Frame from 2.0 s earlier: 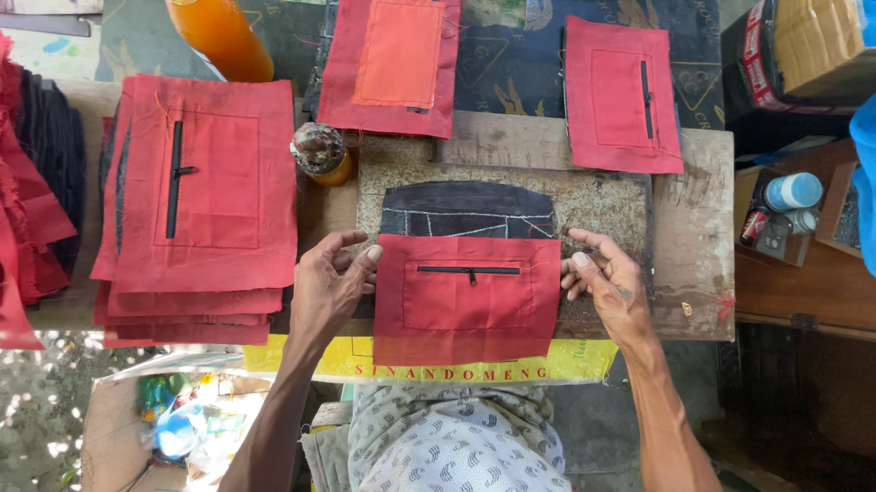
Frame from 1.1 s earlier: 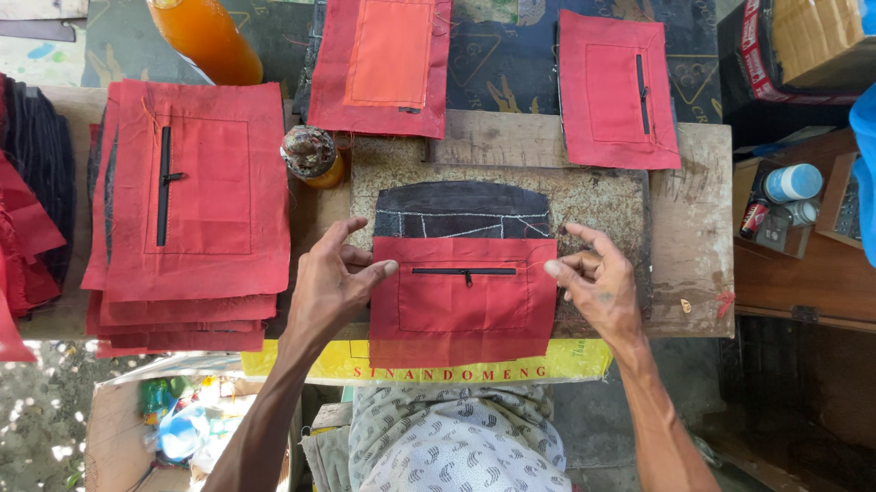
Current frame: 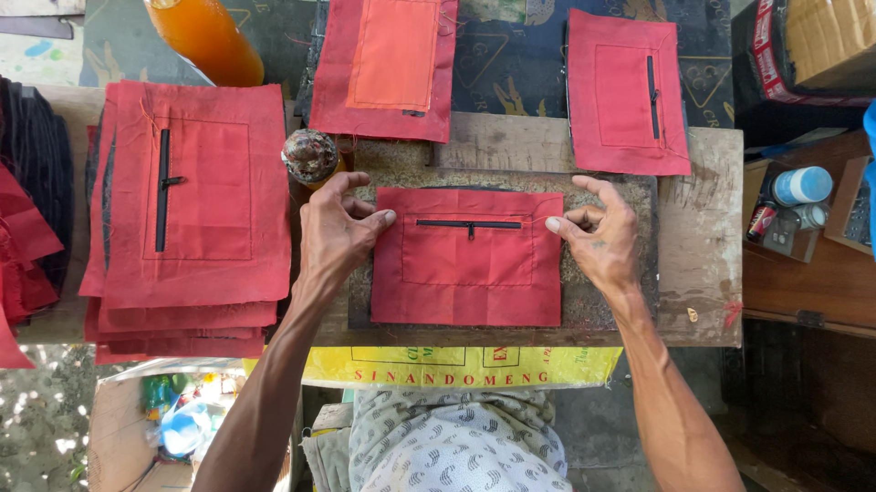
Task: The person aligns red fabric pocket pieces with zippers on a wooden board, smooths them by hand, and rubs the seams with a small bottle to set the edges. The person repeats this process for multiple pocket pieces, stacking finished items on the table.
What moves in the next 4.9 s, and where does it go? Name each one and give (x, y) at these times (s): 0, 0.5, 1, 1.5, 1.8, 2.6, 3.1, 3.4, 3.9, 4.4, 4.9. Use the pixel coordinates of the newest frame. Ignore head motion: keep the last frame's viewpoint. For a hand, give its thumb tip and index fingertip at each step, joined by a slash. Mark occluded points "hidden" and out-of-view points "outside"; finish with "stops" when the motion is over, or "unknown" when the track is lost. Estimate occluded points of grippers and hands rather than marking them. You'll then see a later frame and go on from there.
red fabric pocket panel with black zipper: (468, 257) (467, 256) (467, 255) (465, 250) (466, 247) (463, 242) (461, 241) (462, 240) (463, 243) (463, 246) (473, 249)
left hand: (390, 215)/(365, 178) (389, 213)/(367, 181) (397, 213)/(367, 178) (396, 213)/(373, 182) (395, 215)/(373, 185) (394, 213)/(373, 191) (392, 213)/(373, 197) (391, 214)/(369, 202) (394, 215)/(365, 208) (402, 255)/(414, 219) (419, 255)/(422, 223)
right hand: (548, 220)/(575, 179) (547, 222)/(574, 181) (542, 225)/(571, 180) (541, 221)/(567, 181) (541, 221)/(565, 180) (536, 220)/(558, 180) (536, 220)/(557, 182) (536, 219)/(561, 188) (541, 222)/(567, 194) (540, 233)/(522, 211) (540, 254)/(519, 205)

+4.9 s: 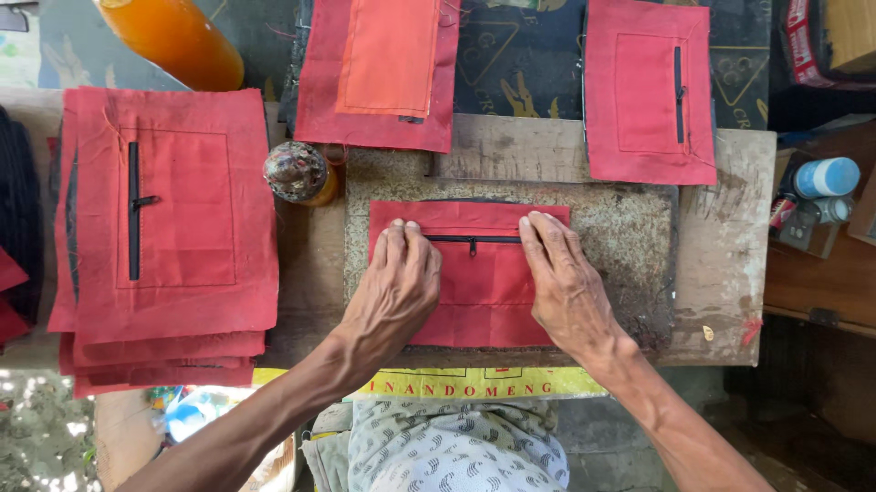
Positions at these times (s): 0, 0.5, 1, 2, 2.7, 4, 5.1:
left hand: (414, 270)/(417, 235) (464, 266)/(459, 215) (453, 258)/(424, 200) (464, 390)/(461, 345) (469, 323)/(473, 351) (433, 326)/(435, 326) (415, 291)/(385, 327)
right hand: (548, 272)/(527, 219) (543, 264)/(518, 206) (555, 259)/(548, 193) (482, 217)/(480, 206) (470, 228)/(474, 208) (461, 322)/(478, 215) (437, 259)/(438, 211)

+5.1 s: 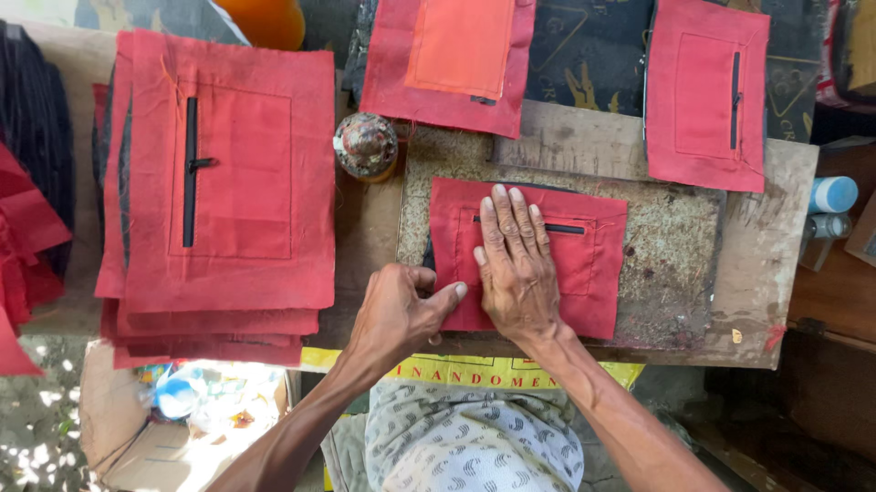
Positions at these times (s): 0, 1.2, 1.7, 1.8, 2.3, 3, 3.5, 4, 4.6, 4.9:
left hand: (461, 282)/(427, 317) (437, 296)/(429, 316) (439, 301)/(429, 316) (434, 304)/(428, 325) (426, 308)/(413, 332) (416, 311)/(399, 336) (490, 321)/(464, 250) (521, 244)/(504, 164) (521, 279)/(515, 202) (515, 258)/(511, 185)
right hand: (481, 250)/(489, 201) (448, 276)/(452, 210) (449, 270)/(441, 218) (440, 277)/(437, 215) (437, 283)/(442, 214) (431, 311)/(428, 263) (430, 364)/(422, 328) (437, 376)/(419, 334) (631, 284)/(659, 244) (632, 280)/(638, 239)

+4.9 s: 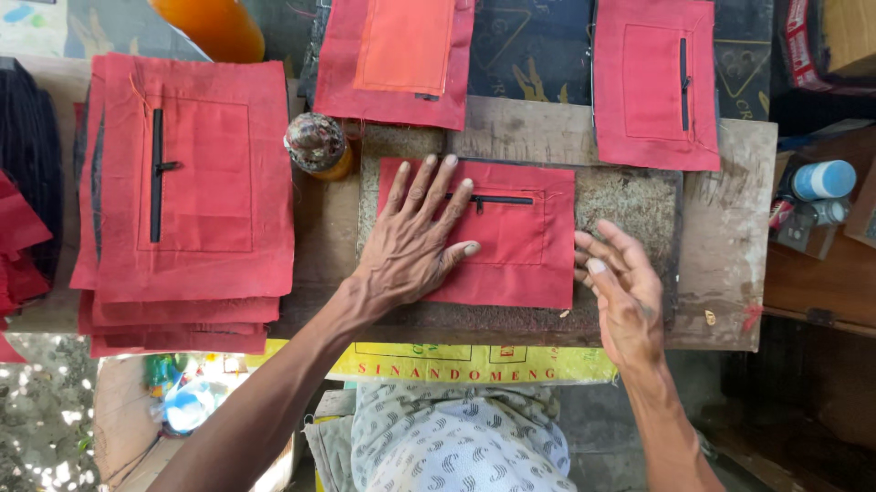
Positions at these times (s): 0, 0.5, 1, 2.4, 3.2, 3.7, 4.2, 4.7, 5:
left hand: (475, 244)/(467, 177) (457, 240)/(457, 183) (478, 242)/(493, 197) (494, 288)/(503, 207) (499, 273)/(516, 223) (531, 283)/(540, 219) (535, 293)/(543, 209) (537, 295)/(545, 199) (543, 295)/(545, 199)
right hand: (593, 260)/(599, 222) (549, 286)/(590, 228) (537, 280)/(578, 219) (542, 290)/(583, 227) (540, 291)/(582, 227) (544, 289)/(587, 228) (551, 289)/(591, 224) (551, 286)/(586, 217) (563, 296)/(601, 221)

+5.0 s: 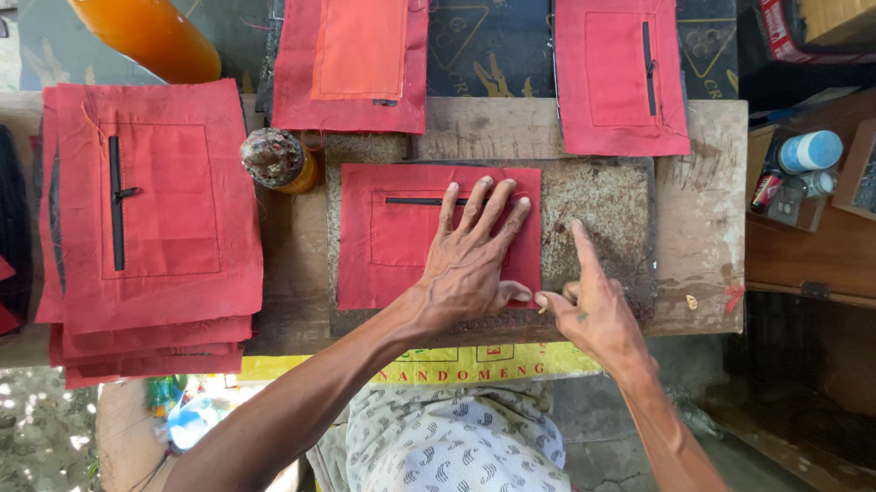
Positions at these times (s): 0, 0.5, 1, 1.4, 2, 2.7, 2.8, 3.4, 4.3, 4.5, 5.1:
small amber bottle with crusty round top: (278, 161) (278, 161) (278, 161) (272, 155) (517, 255) (538, 290) (508, 251) (442, 303) (376, 307) (396, 251) (358, 287)
left hand: (526, 296)/(520, 198) (516, 301)/(510, 188) (419, 289)/(383, 219) (331, 156)/(210, 106) (526, 283)/(533, 234) (543, 333)/(552, 270) (527, 267)/(515, 223) (454, 321)/(456, 278) (399, 324)/(377, 275) (410, 269)/(392, 223) (378, 302)/(355, 256)
right hand: (548, 296)/(582, 216) (518, 289)/(546, 176) (526, 310)/(538, 184) (528, 313)/(539, 189) (533, 297)/(546, 184) (551, 248)/(536, 185) (538, 264)/(530, 197) (531, 280)/(533, 184) (404, 213)/(392, 167) (415, 225)/(400, 170) (395, 220)/(384, 170)

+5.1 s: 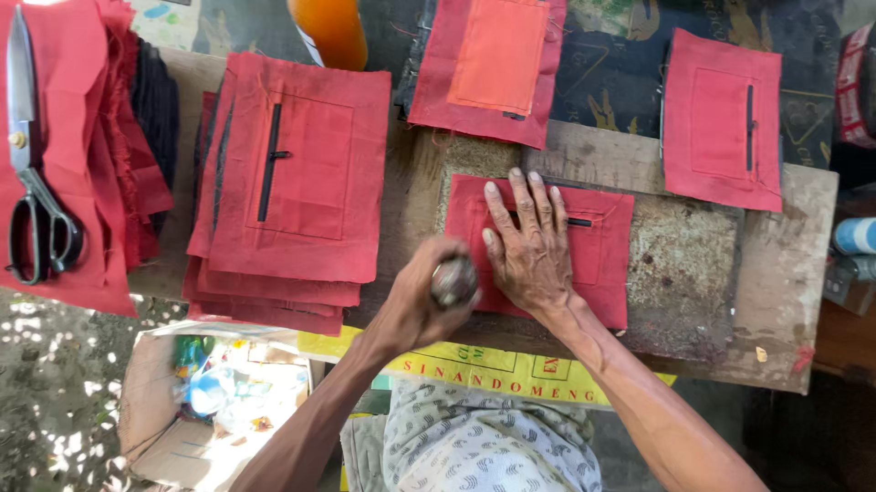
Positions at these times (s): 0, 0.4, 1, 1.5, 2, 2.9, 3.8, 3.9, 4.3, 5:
small amber bottle with crusty round top: (453, 283) (459, 287) (464, 214) (463, 182) (484, 179) (469, 182) (458, 242) (459, 281) (441, 280) (510, 320)
left hand: (472, 299)/(465, 252) (481, 297)/(468, 255) (491, 237)/(476, 195) (491, 194)/(467, 153) (503, 207)/(495, 155) (494, 208)/(485, 154) (483, 264)/(469, 220) (484, 279)/(473, 233) (474, 305)/(456, 256) (520, 335)/(522, 293)
right hand: (490, 230)/(493, 184) (490, 234)/(493, 189) (494, 240)/(494, 193) (497, 239)/(499, 201) (523, 248)/(523, 216) (527, 273)/(526, 226) (529, 273)/(522, 228) stops

